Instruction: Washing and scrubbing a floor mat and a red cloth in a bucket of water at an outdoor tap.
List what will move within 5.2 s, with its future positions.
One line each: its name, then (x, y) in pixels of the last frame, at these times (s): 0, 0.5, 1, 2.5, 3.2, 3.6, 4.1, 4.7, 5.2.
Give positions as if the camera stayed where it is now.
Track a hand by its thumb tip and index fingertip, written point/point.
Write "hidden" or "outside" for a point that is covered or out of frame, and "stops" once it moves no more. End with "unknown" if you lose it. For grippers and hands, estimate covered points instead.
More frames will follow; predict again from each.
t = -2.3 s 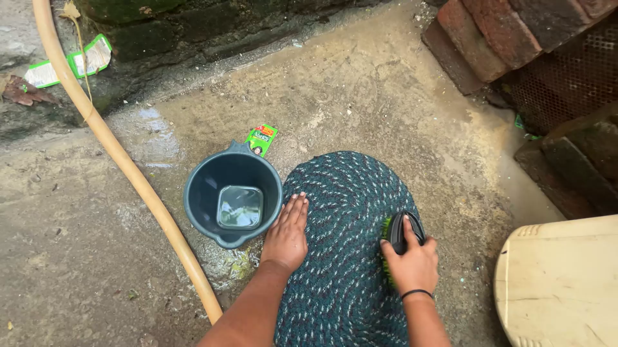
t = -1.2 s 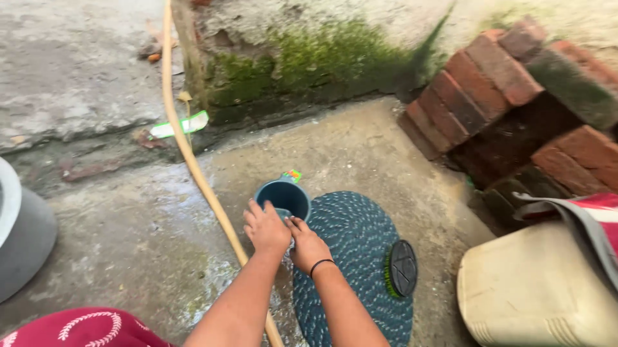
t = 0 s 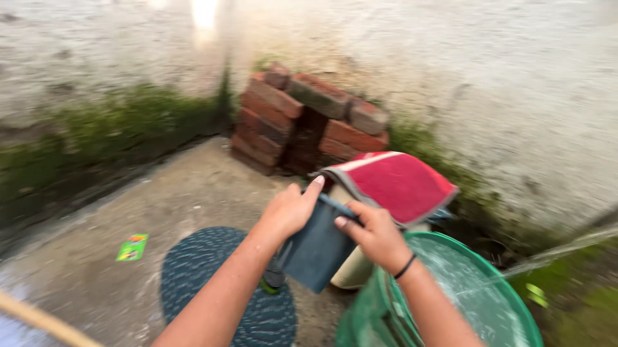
dark teal plastic mug: (317, 243) (491, 293) (483, 323) (404, 232) (262, 224) (273, 231) (279, 240) (282, 224) (278, 226)
left hand: (318, 182)/(295, 198) (489, 255)/(453, 235) (437, 288)/(409, 267) (402, 196)/(367, 184) (236, 212)/(230, 204) (245, 216)/(244, 205) (249, 227)/(252, 226) (241, 223)/(250, 224) (234, 224)/(245, 226)
right hand: (338, 220)/(343, 215) (505, 259)/(506, 258) (478, 285)/(490, 277) (401, 231)/(416, 222) (272, 234)/(272, 209) (280, 217)/(284, 207) (292, 221)/(296, 217) (301, 207)/(303, 208) (296, 209)/(303, 208)

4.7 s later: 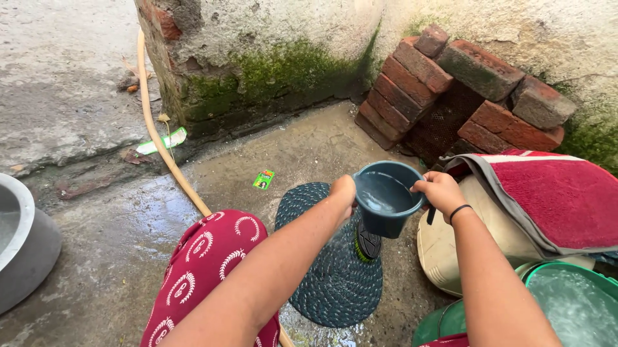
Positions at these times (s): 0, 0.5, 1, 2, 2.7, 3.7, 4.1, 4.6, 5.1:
dark teal plastic mug: (388, 198) (384, 197) (393, 190) (389, 189) (390, 184) stops
left hand: (348, 184)/(356, 188) (343, 183)/(351, 188) (335, 187)/(342, 193) (345, 182)/(352, 185) (346, 183)/(350, 186) (350, 185)/(354, 190) (352, 188)/(356, 192) (351, 187)/(351, 191) (353, 188)/(358, 192)
right hand: (413, 186)/(416, 187) (408, 186)/(416, 187) (419, 182)/(424, 184) (414, 180)/(420, 182) (419, 177)/(424, 180) (420, 179)/(425, 178) stops

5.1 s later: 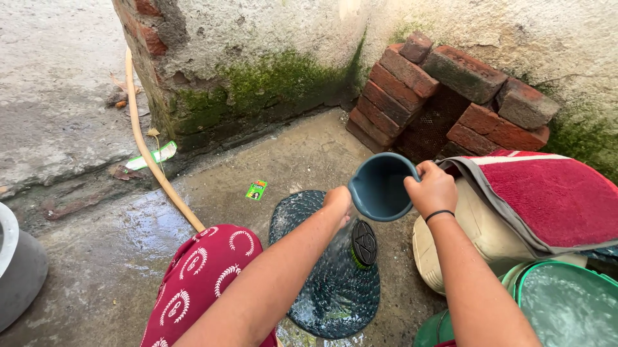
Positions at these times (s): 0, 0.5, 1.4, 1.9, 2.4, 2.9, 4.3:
dark teal plastic mug: (383, 187) (384, 189) (379, 188) (387, 184) (341, 185) (343, 187) (609, 320)
left hand: (345, 192)/(350, 196) (344, 192)/(349, 197) (345, 193)/(351, 196) (341, 192)/(344, 197) (307, 161)/(310, 172) (323, 160)/(324, 166) (549, 275)/(540, 264)
right hand: (411, 179)/(416, 176) (412, 181)/(417, 179) (398, 178)/(405, 173) (399, 182)/(406, 176) (354, 164)/(361, 163) (352, 186)/(367, 178) (614, 344)/outside

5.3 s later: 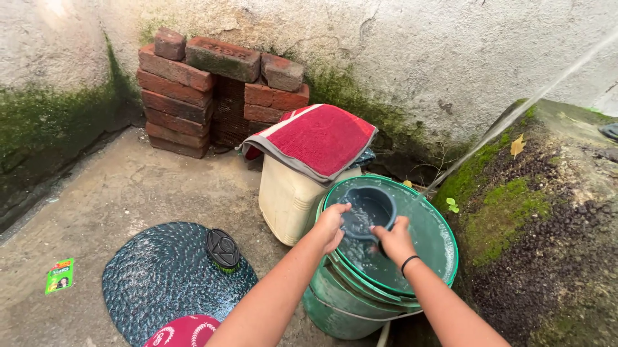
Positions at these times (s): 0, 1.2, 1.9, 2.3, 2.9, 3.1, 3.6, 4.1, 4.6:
dark teal plastic mug: (368, 213) (250, 189) (191, 204) (189, 203) (190, 205) (193, 204) (197, 202) (195, 200) (187, 199)
left hand: (350, 204)/(348, 204) (202, 198)/(210, 194) (166, 215)/(174, 209) (163, 217)/(170, 210) (161, 218)/(169, 212) (161, 218)/(170, 211) (161, 218)/(169, 211) (159, 221)/(166, 217) (155, 223)/(162, 220)
right hand: (373, 226)/(390, 221) (274, 181)/(277, 180) (210, 192)/(213, 186) (208, 192)/(215, 187) (210, 194)/(216, 190) (213, 194)/(221, 190) (215, 190)/(221, 188) (214, 188)/(223, 187) (207, 188)/(215, 183)

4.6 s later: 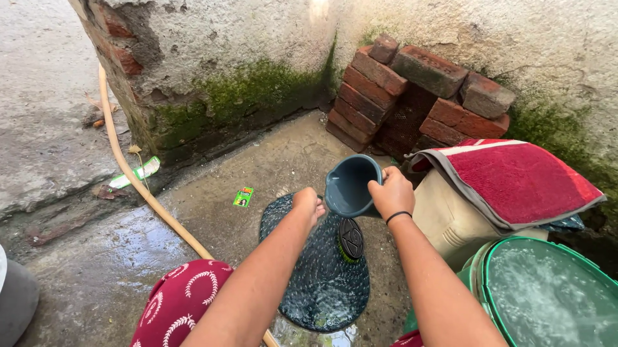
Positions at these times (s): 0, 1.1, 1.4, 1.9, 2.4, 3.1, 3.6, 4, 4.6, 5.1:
dark teal plastic mug: (353, 186) (349, 172) (351, 171) (345, 174) (344, 174) (346, 172) (345, 173) (348, 169) (356, 150) (360, 143)
left hand: (312, 193)/(317, 194) (307, 192)/(309, 193) (307, 191)/(310, 193) (307, 189)/(309, 191) (307, 192)/(314, 192) (306, 189)/(310, 190) (307, 190)/(312, 191) (310, 187)/(314, 187) (322, 166)/(326, 162) (323, 156)/(327, 150)
right hand: (374, 184)/(382, 182) (369, 172)/(376, 173) (371, 172)/(377, 173) (367, 173)/(373, 174) (365, 175)/(372, 172) (368, 172)/(374, 168) (364, 174)/(371, 168) (361, 171)/(369, 164) (361, 163)/(369, 156) (363, 157)/(374, 152)

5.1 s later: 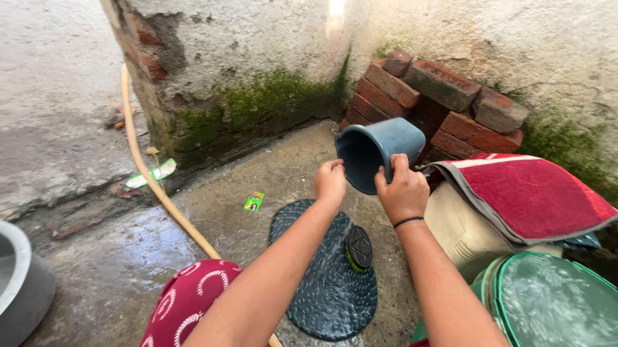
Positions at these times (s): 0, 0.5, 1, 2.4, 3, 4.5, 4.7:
dark teal plastic mug: (378, 153) (365, 159) (373, 164) (612, 315) (599, 246) (353, 176) (356, 177)
left hand: (339, 165)/(343, 160) (332, 171)/(335, 168) (338, 172)/(343, 168) (539, 298)/(521, 282) (464, 225)/(464, 216) (317, 184)/(330, 183) (317, 185)/(331, 183)
right hand: (381, 168)/(392, 163) (370, 172)/(380, 165) (377, 173)/(388, 166) (583, 328)/(617, 328) outside (374, 173)/(380, 172) (376, 174)/(382, 173)

